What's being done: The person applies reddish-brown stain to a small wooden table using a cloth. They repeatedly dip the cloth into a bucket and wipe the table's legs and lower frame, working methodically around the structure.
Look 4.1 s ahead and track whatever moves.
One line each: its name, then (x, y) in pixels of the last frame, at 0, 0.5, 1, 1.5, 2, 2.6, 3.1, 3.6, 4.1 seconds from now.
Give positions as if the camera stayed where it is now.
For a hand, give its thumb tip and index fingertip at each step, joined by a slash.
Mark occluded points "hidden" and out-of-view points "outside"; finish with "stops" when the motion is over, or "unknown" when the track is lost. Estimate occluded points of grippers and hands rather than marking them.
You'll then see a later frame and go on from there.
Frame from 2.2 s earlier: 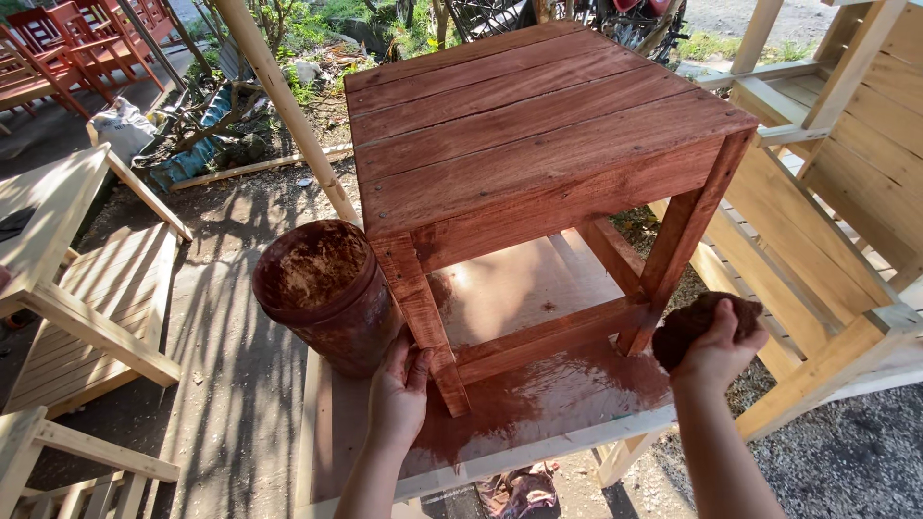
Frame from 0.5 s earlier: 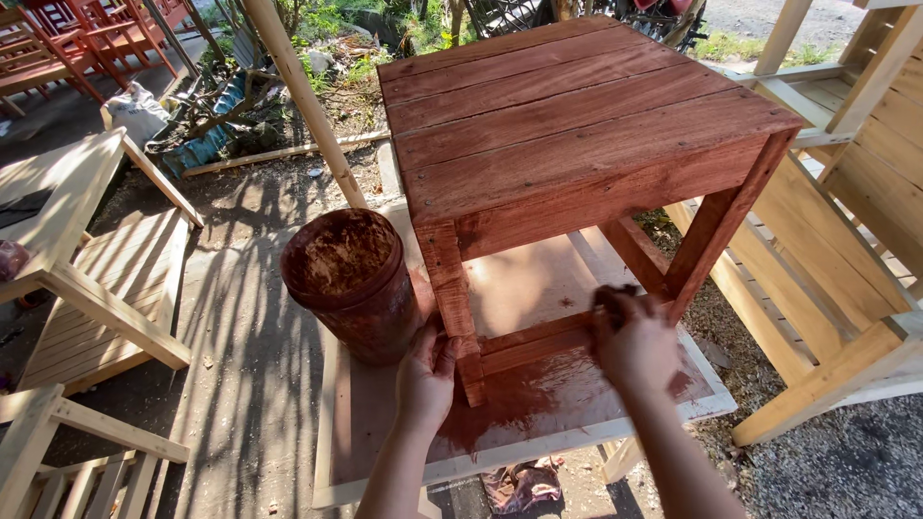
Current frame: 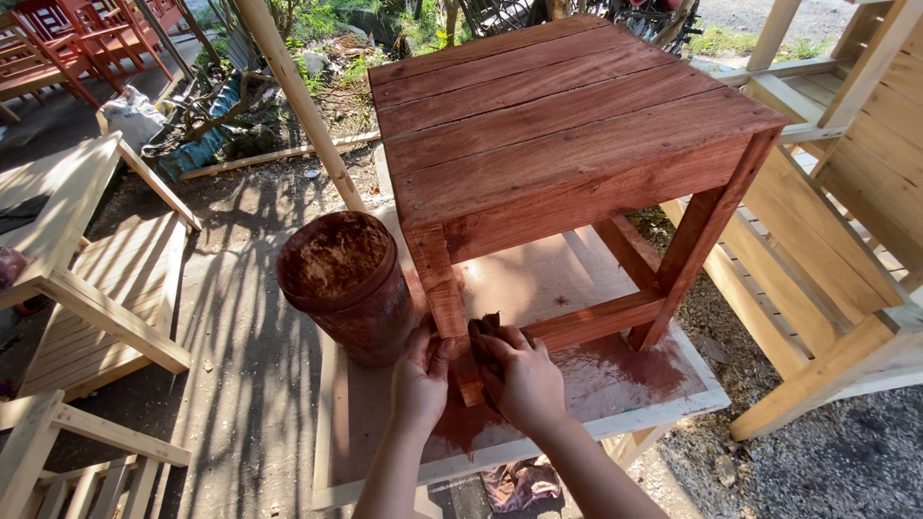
stain-soaked brown cloth: (489, 346) (702, 320) (545, 349) (496, 373) (616, 301) (515, 357) (481, 296) (504, 356) (466, 301)
left hand: (450, 342)/(446, 322) (443, 344)/(436, 318) (447, 343)/(439, 317) (444, 339)/(435, 313) (448, 339)/(443, 317) (450, 332)/(445, 309) (421, 323)/(438, 302) (417, 324)/(424, 316) (413, 329)/(420, 313)
right hand: (488, 372)/(484, 342) (734, 315)/(757, 311) (527, 354)/(567, 342) (502, 377)/(500, 356) (599, 316)/(616, 290) (510, 345)/(503, 325) (470, 306)/(476, 267) (498, 385)/(491, 351) (453, 317)/(445, 278)

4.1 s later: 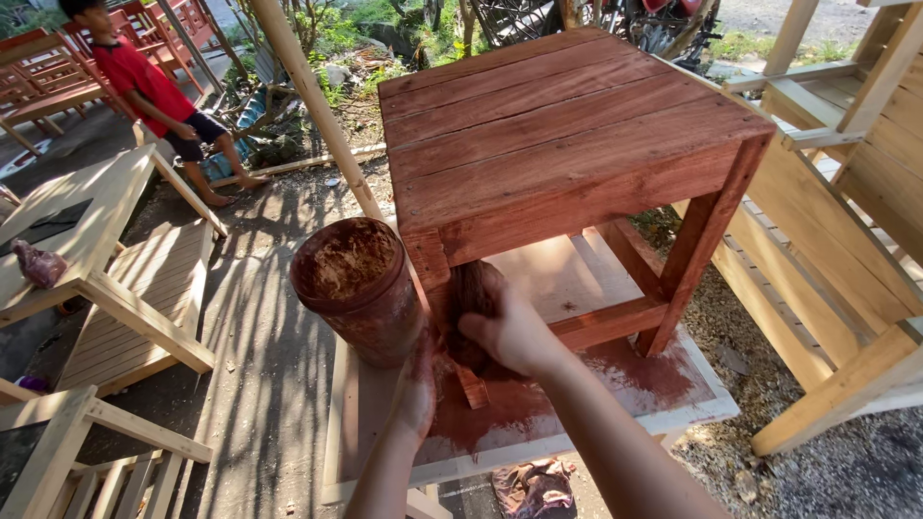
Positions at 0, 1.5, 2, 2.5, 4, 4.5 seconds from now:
stain-soaked brown cloth: (473, 306) (693, 313) (703, 243) (749, 227) (728, 149) (700, 285)
left hand: (422, 332)/(431, 317) (438, 318)/(433, 305) (435, 317)/(434, 303) (438, 313)/(431, 300) (427, 320)/(426, 305) (418, 324)/(422, 309)
right hand: (460, 321)/(453, 283) (685, 321)/(662, 286) (726, 268)/(689, 218) (758, 240)/(718, 196) (741, 158)/(756, 148) (711, 284)/(722, 272)

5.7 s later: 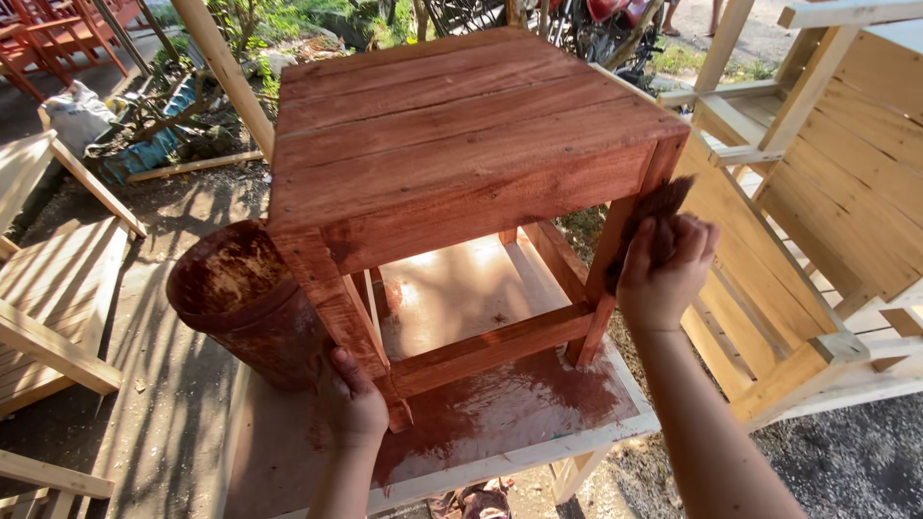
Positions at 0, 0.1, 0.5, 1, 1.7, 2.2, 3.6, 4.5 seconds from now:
stain-soaked brown cloth: (656, 216) (648, 249) (598, 341) (586, 355) (624, 171) (359, 248) (446, 400) (298, 270)
left hand: (342, 350)/(346, 330) (338, 353)/(348, 330) (334, 357)/(338, 331) (347, 342)/(341, 320) (286, 260)/(311, 209) (254, 256)/(320, 224) (319, 333)/(361, 312) (347, 268)/(286, 255)
right hand: (649, 223)/(668, 225) (637, 257)/(656, 257) (599, 333)/(621, 322) (622, 304)/(621, 302) (618, 137)/(630, 158) (309, 246)/(328, 241) (420, 440)/(397, 426) (454, 332)/(457, 316)

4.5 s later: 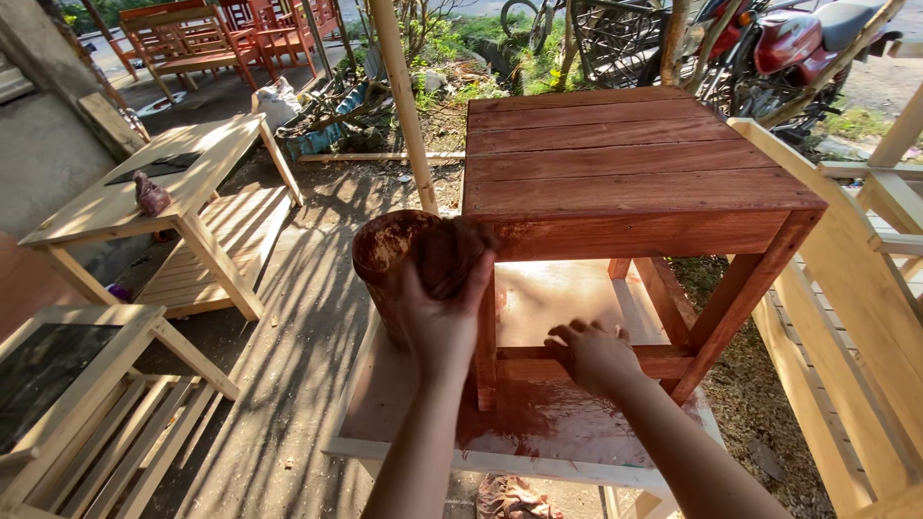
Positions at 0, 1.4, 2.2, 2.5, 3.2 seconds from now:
stain-soaked brown cloth: (448, 255) (455, 433) (515, 354) (518, 433) (515, 431)
left hand: (486, 262)/(441, 242) (484, 417)/(471, 431) (523, 361)/(486, 348) (525, 434)/(494, 431) (578, 438)/(591, 407)
right hand: (548, 344)/(552, 331) (540, 357)/(550, 347) stops

